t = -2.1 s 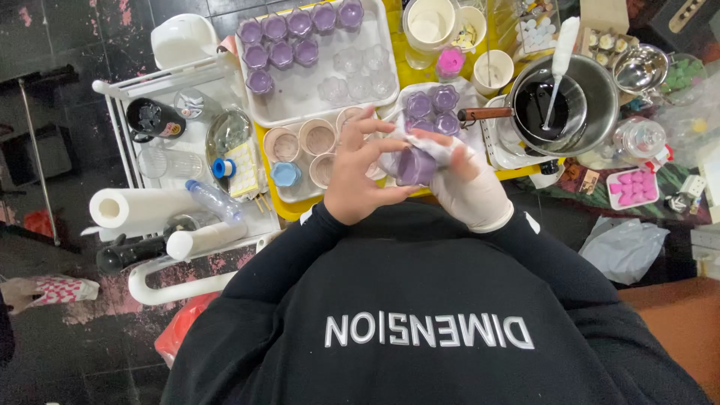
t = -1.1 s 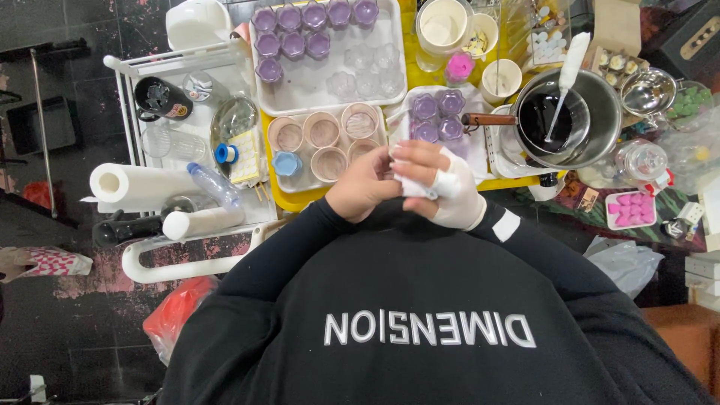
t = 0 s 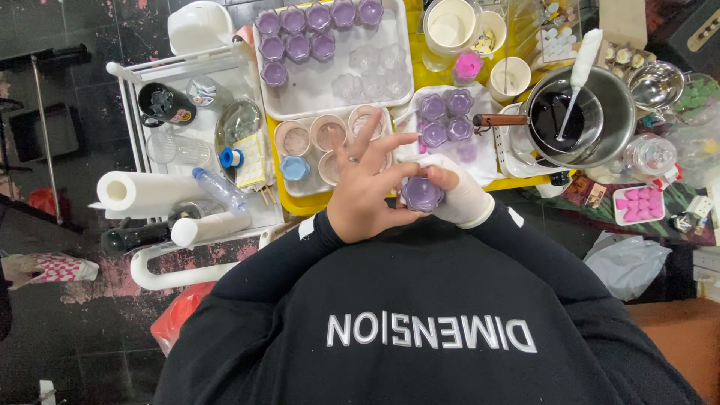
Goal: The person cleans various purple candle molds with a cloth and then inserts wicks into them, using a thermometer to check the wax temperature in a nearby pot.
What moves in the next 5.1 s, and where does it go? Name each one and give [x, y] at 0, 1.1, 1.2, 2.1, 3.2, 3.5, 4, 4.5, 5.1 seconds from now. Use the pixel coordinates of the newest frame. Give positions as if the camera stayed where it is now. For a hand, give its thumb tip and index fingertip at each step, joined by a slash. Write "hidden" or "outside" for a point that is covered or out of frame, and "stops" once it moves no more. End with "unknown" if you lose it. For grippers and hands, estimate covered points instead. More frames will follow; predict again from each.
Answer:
purple hexagonal candle mold: [422, 194] [448, 167] [451, 164] [529, 153] [587, 157] stops
purple hexagonal candle mold: [274, 74] [274, 74] [274, 74] [274, 74] [321, 80] [323, 89] [491, 129] [524, 140] [474, 127]
white wiping cloth: [412, 166] [431, 217] [435, 221] [599, 227] [600, 193] [616, 178] [551, 113] [561, 130] [566, 120]
left hand: [421, 211]/[420, 174] [416, 197]/[428, 160] [407, 191]/[435, 161] [466, 175]/[476, 152] [333, 83]/[306, 75] [336, 96]/[307, 84] [493, 154]/[474, 110] [522, 182]/[500, 100] [454, 115]/[472, 87]
right hand: [434, 167]/[397, 179] [428, 205]/[406, 197] [427, 209]/[414, 200] [580, 211]/[597, 201] [584, 188]/[582, 170] [603, 172]/[596, 158] [547, 115]/[542, 99] [544, 148]/[532, 109] [558, 119]/[569, 115]

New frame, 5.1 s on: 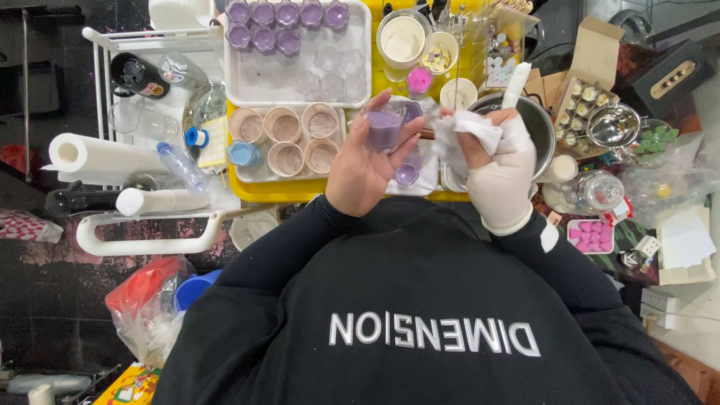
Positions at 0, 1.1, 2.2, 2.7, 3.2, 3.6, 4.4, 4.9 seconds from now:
purple hexagonal candle mold: [382, 129] hidden [393, 124] [391, 230] [387, 216] [378, 161] [362, 137] [373, 141]
white wiping cloth: [467, 133] [421, 151] [424, 164] [409, 138] [409, 141] [445, 117] [446, 142] [379, 152]
left hand: [361, 115]/[387, 92] [397, 119]/[425, 115] [415, 150]/[401, 81] [391, 169]/[408, 181] [405, 191]/[414, 198] [376, 145]/[404, 136] [354, 110]/[388, 108] [344, 108]/[392, 105]
right hand: [460, 131]/[471, 129] [430, 169]/[406, 157] [440, 171]/[448, 126] [424, 148]/[432, 121] [425, 139]/[423, 115] [440, 137]/[457, 102] [433, 161]/[453, 128] [382, 173]/[381, 144]

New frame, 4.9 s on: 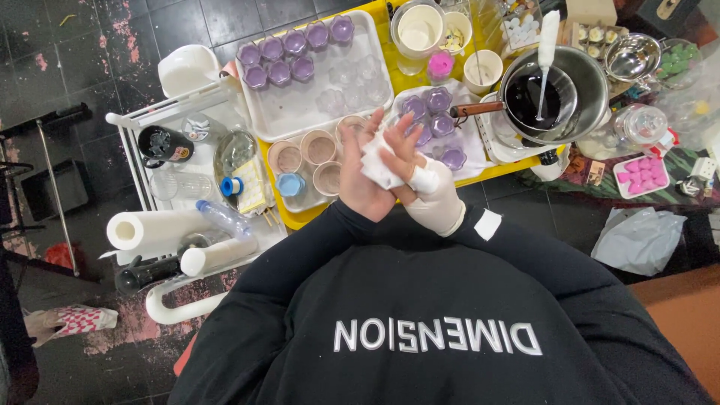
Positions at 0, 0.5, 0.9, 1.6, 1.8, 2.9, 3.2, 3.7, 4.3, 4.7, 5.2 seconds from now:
purple hexagonal candle mold: [373, 151] [383, 152] [372, 147] [392, 173] [395, 178] [444, 144] [446, 147] [449, 152] [431, 150] [417, 148] [417, 148]
white wiping cloth: [381, 160] [396, 187] [456, 119] [404, 140] [409, 145] [582, 135] [579, 132] [569, 139] [409, 195] [331, 210] [323, 208]
left hand: [338, 127]/[383, 110] [354, 122]/[386, 112] [391, 151]/[373, 128] [414, 184]/[375, 124] [415, 192]/[384, 127] [450, 154]/[451, 126] [446, 151]/[455, 129] [451, 156]/[458, 127] [411, 210]/[403, 180] [318, 227]/[318, 212] [324, 212]/[318, 207]
right hand: [391, 178]/[381, 152] [403, 197]/[392, 182] [477, 118]/[479, 99] [411, 153]/[389, 135] [417, 159]/[394, 137] [639, 128]/[629, 90] [633, 127]/[622, 89] [624, 128]/[609, 91] [425, 192]/[421, 179] [442, 151]/[428, 140] [524, 99]/[515, 95]

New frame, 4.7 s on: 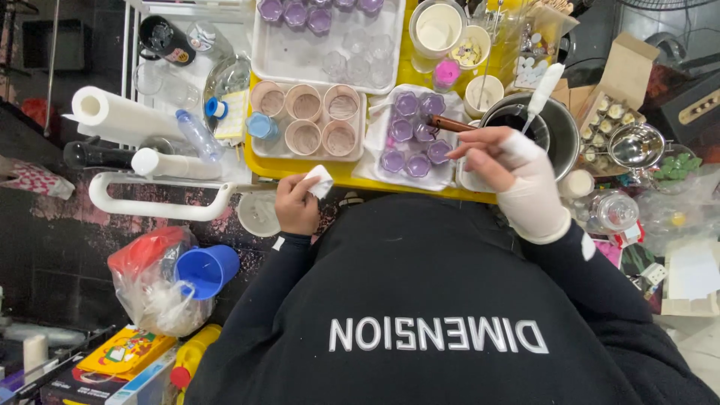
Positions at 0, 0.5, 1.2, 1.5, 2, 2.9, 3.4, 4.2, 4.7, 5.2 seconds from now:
purple hexagonal candle mold: [439, 152] [439, 152] [439, 152] [439, 152] hidden hidden [446, 183] [449, 179] [444, 165] [478, 139]
white wiping cloth: [319, 181] [313, 176] [337, 172] stops
white-handled metal stirring tool: [536, 106] [536, 106] [536, 106] [533, 100] [534, 97] [586, 103] [588, 159] [565, 178] [568, 150] [600, 152]
left hand: [307, 191]/[314, 175] [317, 179]/[313, 172] [393, 171]/[386, 154] [439, 165]/[437, 128] [428, 153]/[442, 130] [449, 172]/[459, 134] [455, 199]/[450, 167] [470, 202]/[461, 164] [459, 193]/[457, 149] [472, 162]/[493, 115]
right hand: [473, 155]/[463, 139] [566, 135]/[557, 129] [551, 96]/[611, 47] [543, 83]/[589, 38] [533, 81]/[572, 36] [579, 93]/[592, 61] [566, 175]/[568, 145] [543, 185]/[545, 156] [564, 159]/[568, 150] [607, 154]/[613, 150]

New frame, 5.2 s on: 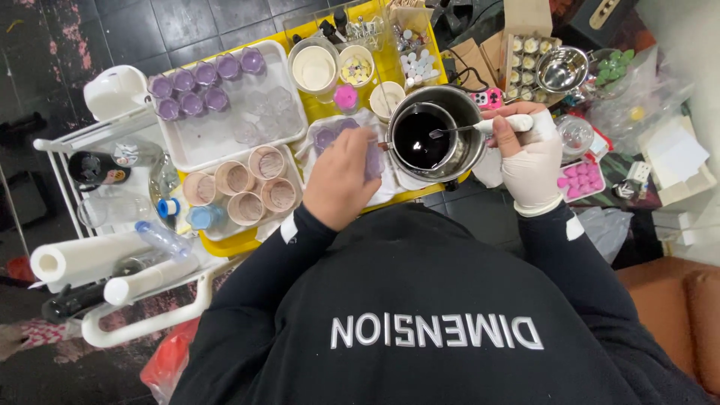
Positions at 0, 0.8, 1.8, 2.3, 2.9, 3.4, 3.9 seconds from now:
purple hexagonal candle mold: [370, 161] [421, 135] [413, 160] [421, 195] [412, 154] [418, 166] [424, 170]
white-handled metal stirring tool: [484, 126] [503, 126] [487, 148] [489, 158] [486, 141] [493, 139] [492, 143]
left hand: [379, 179]/[372, 135] [429, 154]/[424, 121] [437, 169]/[425, 142] [431, 230]/[451, 195] [436, 154]/[416, 128] [439, 188]/[440, 161] [440, 184]/[429, 112]
right hand: [498, 120]/[504, 113] [517, 136]/[528, 120] [501, 149]/[512, 137] [504, 159]/[512, 142] [509, 132]/[521, 125] [510, 130]/[522, 118] [514, 128]/[525, 123]

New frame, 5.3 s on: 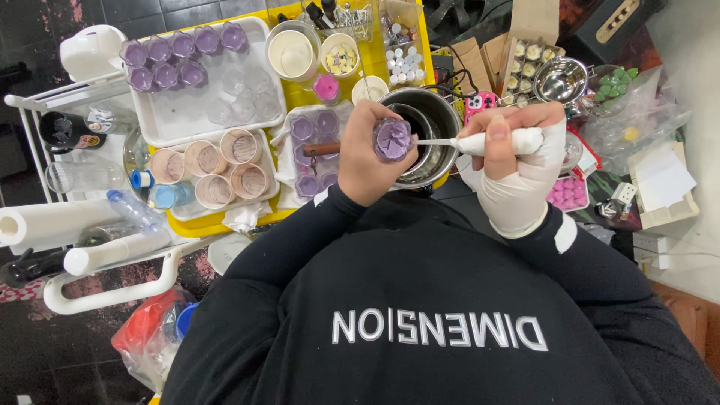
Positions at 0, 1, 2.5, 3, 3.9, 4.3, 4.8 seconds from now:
purple hexagonal candle mold: [393, 139] [385, 135] [343, 143] [350, 160] [331, 151] [326, 142] [325, 135]
white-handled metal stirring tool: [470, 143] [461, 132] [451, 126] [451, 123] [427, 141] [412, 151] [413, 158]
left hand: [417, 144]/[396, 120] [375, 131]/[381, 114] [365, 150]/[346, 125] [375, 157]/[350, 139] [361, 160]/[324, 134] [352, 157]/[327, 122] [350, 150]/[327, 113]
right hand: [496, 124]/[509, 130] [492, 109]/[489, 112] [447, 134]/[450, 130] [452, 130]/[458, 126] [423, 146]/[430, 139] [408, 156]/[414, 146] [412, 159]/[422, 143]

